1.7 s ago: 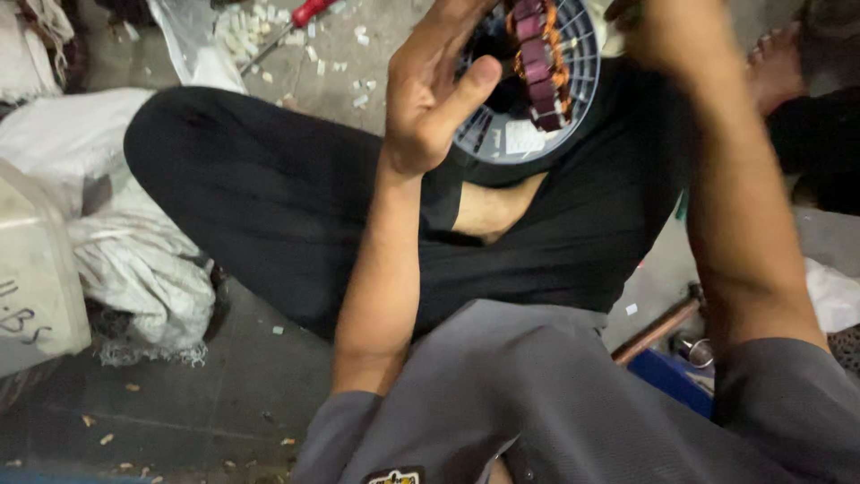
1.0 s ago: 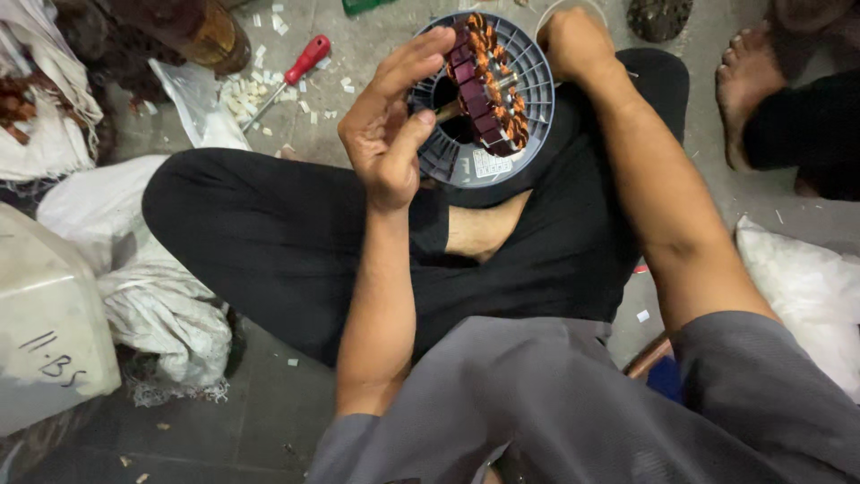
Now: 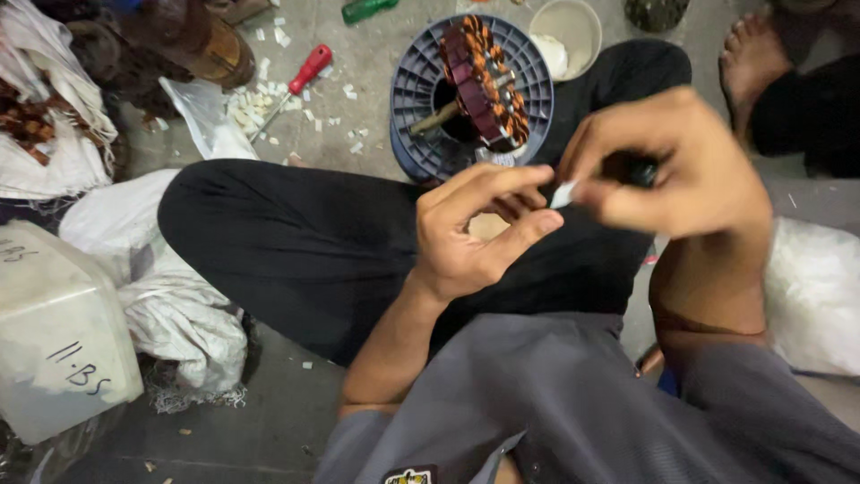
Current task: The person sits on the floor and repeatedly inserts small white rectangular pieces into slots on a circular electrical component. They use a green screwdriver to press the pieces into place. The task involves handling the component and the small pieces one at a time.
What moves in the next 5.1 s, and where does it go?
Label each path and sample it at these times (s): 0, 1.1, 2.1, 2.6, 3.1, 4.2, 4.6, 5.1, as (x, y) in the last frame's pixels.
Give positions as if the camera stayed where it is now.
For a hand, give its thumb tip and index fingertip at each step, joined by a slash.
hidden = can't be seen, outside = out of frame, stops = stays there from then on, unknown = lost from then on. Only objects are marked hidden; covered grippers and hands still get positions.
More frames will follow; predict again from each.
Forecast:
green-handled screwdriver: (642, 172) (601, 212) (599, 216) (605, 215) (595, 165) (528, 93) (503, 66) (537, 46)
small white insulating piece: (563, 195) (521, 188) (529, 184) (531, 187) (513, 164) (454, 103) (457, 90) (478, 101)
left hand: (542, 204)/(533, 177) (508, 186)/(511, 178) (523, 190)/(521, 174) (522, 189)/(521, 177) (506, 176)/(498, 164) (448, 106)/(446, 70) (445, 101)/(442, 64) (457, 125)/(444, 66)
right hand: (597, 179)/(594, 173) (534, 187)/(543, 176) (538, 178)/(546, 173) (541, 182)/(547, 176) (517, 168)/(521, 149) (480, 121)/(470, 111) (473, 103)/(469, 83) (487, 91)/(484, 74)

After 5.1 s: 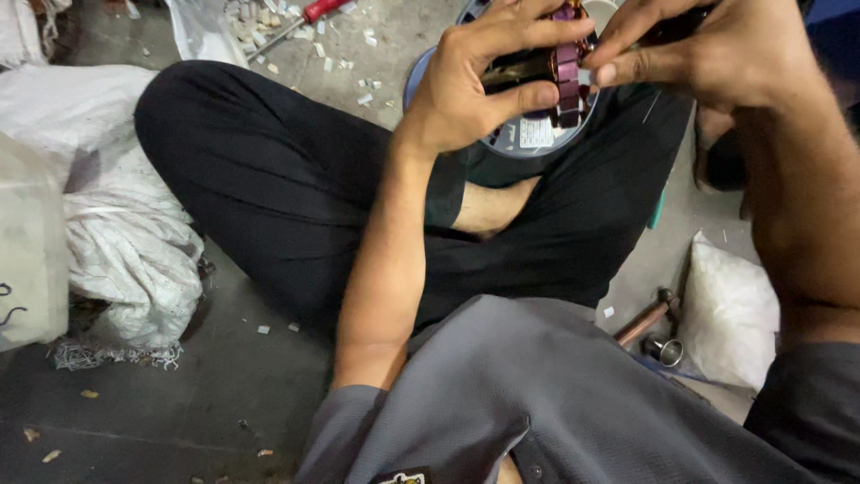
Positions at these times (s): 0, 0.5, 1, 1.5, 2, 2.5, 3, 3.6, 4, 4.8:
green-handled screwdriver: (676, 34) (662, 81) hidden hidden hidden (648, 109) (700, 50) (733, 88) (686, 151) (738, 69)
small white insulating piece: (585, 77) (577, 59) (591, 64) (592, 74) (586, 69) (580, 62) hidden hidden hidden hidden
left hand: (557, 97)/(576, 27) (551, 81)/(567, 12) (568, 102)/(587, 15) (559, 107)/(566, 33) (543, 101)/(542, 37) (553, 101)/(567, 18) (559, 96)/(571, 37) (591, 129)/(572, 11) (553, 93)/(560, 45) (558, 83)/(590, 42)
right hand: (601, 68)/(601, 49) (601, 60)/(591, 31) (616, 71)/(621, 56) (624, 66)/(591, 69) (569, 72)/(586, 63) (590, 55)/(602, 51) (655, 69)/(665, 56) (686, 92)/(805, 69) (642, 118)/(741, 171) (676, 66)/(744, 37)

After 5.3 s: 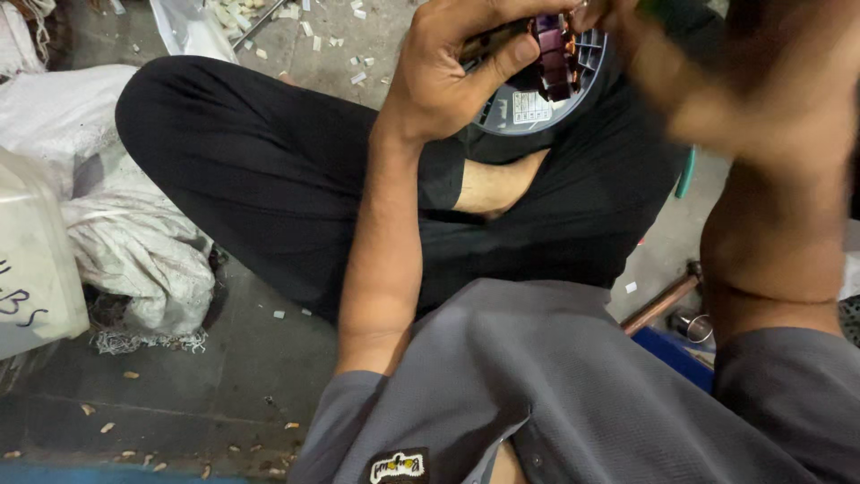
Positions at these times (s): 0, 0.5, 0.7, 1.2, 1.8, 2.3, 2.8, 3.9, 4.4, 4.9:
purple stator with copper windings and shaft: (554, 47) (554, 21) (565, 18) (574, 6) stops
green-handled screwdriver: (652, 8) (682, 39) (687, 44) (658, 27) (796, 33) (704, 175) (706, 186) (700, 186) (700, 185) (679, 186)
small white insulating piece: hidden hidden hidden hidden (707, 40) (630, 159) (623, 151) (619, 147) (626, 144) (615, 150)
left hand: (539, 43)/(556, 5) (533, 46)/outside (525, 50)/outside (515, 30)/outside (619, 156)/(618, 118) (624, 152)/(625, 143) (612, 152)/(618, 135) (621, 160)/(624, 139) (613, 144)/(613, 126) (606, 146)/(612, 137)
right hand: (634, 32)/outside outside outside outside (715, 37)/(728, 37) (638, 160)/(650, 150) (630, 154)/(650, 141) (634, 145)/(647, 134) (629, 146)/(649, 134) (620, 145)/(638, 140)

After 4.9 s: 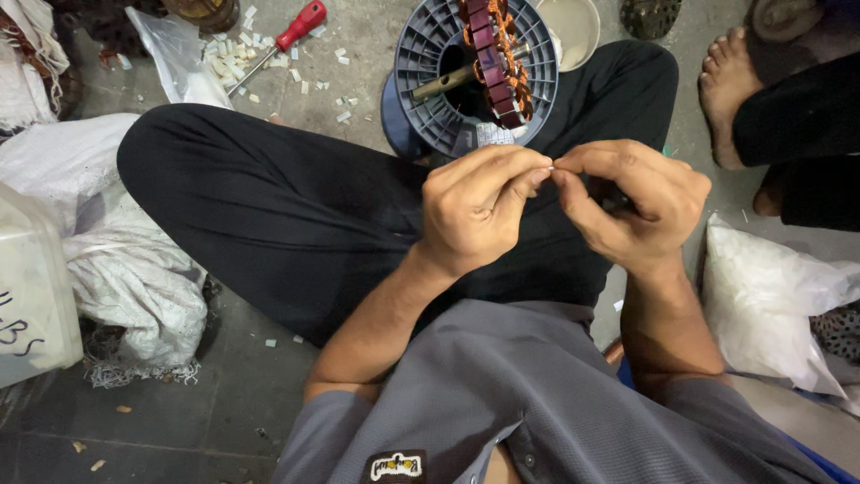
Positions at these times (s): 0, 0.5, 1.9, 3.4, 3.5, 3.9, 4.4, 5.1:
purple stator with copper windings and shaft: (496, 56) (496, 56) (483, 76) (499, 66) (495, 67) (496, 68) (501, 73) (500, 76)
green-handled screwdriver: (611, 196) (603, 136) hidden hidden hidden (639, 29) (638, 90) (591, 133)
small white insulating piece: (551, 167) (527, 119) (498, 79) (514, 63) hidden hidden hidden hidden
left hand: (541, 164)/(544, 155) (511, 149)/(503, 102) (475, 85)/(481, 46) (488, 96)/(473, 16) (482, 94)/(466, 15) (476, 90)/(462, 23) (528, 124)/(495, 27) (489, 86)/(478, 63)
right hand: (558, 163)/(570, 157) (535, 126)/(548, 106) (525, 100)/(510, 90) (539, 92)/(513, 61) (519, 67)/(527, 43) (643, 13)/outside (594, 94)/(722, 71) (552, 112)/(628, 141)

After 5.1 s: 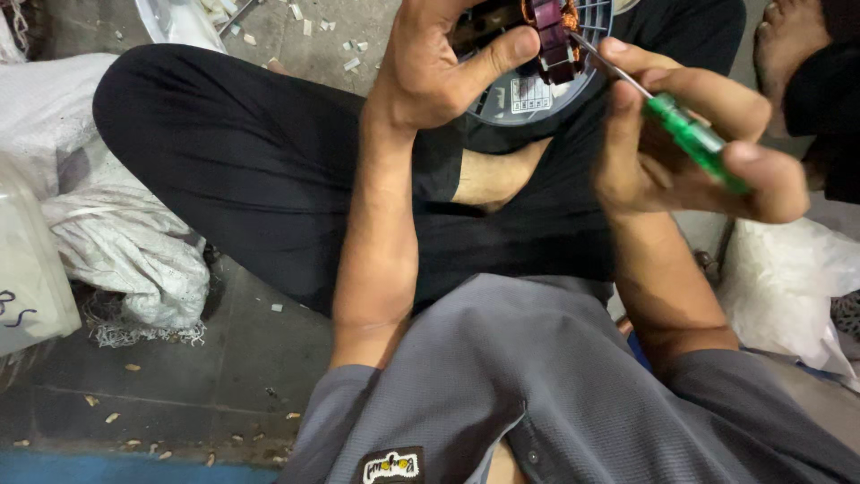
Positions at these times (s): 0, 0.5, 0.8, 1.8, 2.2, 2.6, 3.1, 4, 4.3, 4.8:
purple stator with copper windings and shaft: (552, 30) (542, 29) (562, 32) (541, 26) (560, 13) (581, 1) (562, 9) stops
green-handled screwdriver: (672, 118) (658, 47) (734, 0) hidden hidden (682, 9) outside (700, 178) (690, 175) (709, 164)
small white insulating piece: hidden hidden hidden hidden hidden hidden outside (618, 138) (614, 135) (638, 135)
left hand: (537, 43)/(527, 11) (530, 49)/outside (541, 37)/outside (556, 103)/outside (579, 94)/outside (602, 95)/outside (592, 106)/(561, 73) (610, 137)/(612, 123) (607, 130)/(612, 123) (621, 143)/(628, 121)
right hand: (618, 83)/(727, 136) (638, 60)/(663, 23) (716, 38)/(758, 0) unknown

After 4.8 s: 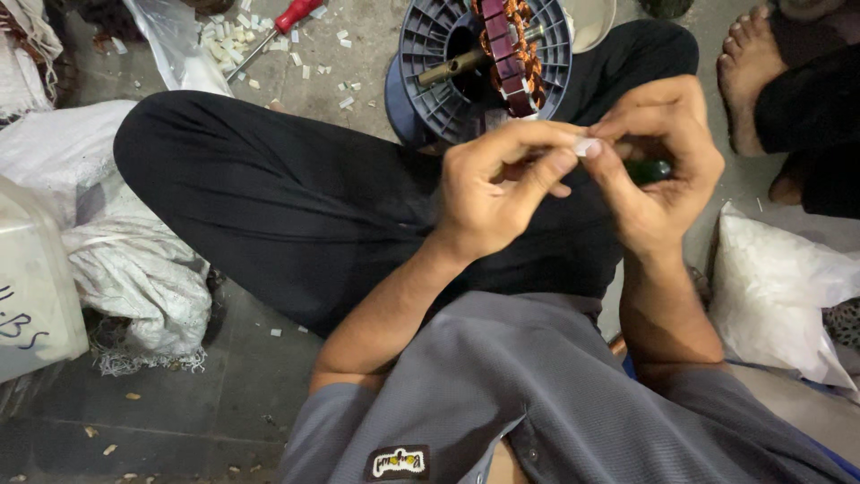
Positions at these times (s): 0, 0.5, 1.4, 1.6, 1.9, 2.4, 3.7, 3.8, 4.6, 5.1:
purple stator with copper windings and shaft: (509, 50) (509, 50) (509, 50) (509, 50) (506, 58) (505, 61) (498, 48) (497, 54) (524, 36) (516, 45)
green-handled screwdriver: (649, 169) (633, 197) (640, 149) (635, 121) (591, 102) (572, 98) (595, 58) (592, 61) hidden hidden
small white insulating piece: (585, 147) (574, 150) (561, 135) (545, 91) (525, 58) (511, 59) (533, 46) (536, 51) (532, 32) (551, 43)
left hand: (568, 154)/(573, 134) (568, 152)/(568, 138) (555, 143)/(554, 126) (517, 123)/(503, 73) (482, 70)/(476, 7) (491, 75)/(502, 23) (484, 79)/outside (486, 84)/(481, 4) (502, 70)/(493, 1) (499, 76)/(484, 9)
right hand: (586, 140)/(601, 134) (581, 141)/(595, 141) (563, 139)/(578, 116) (552, 100)/(564, 74) (542, 77)/(539, 64) (527, 77)/(531, 75) (556, 38)/(542, 23) (557, 39)/(551, 27) (552, 84)/(543, 40) (569, 45)/(556, 45)

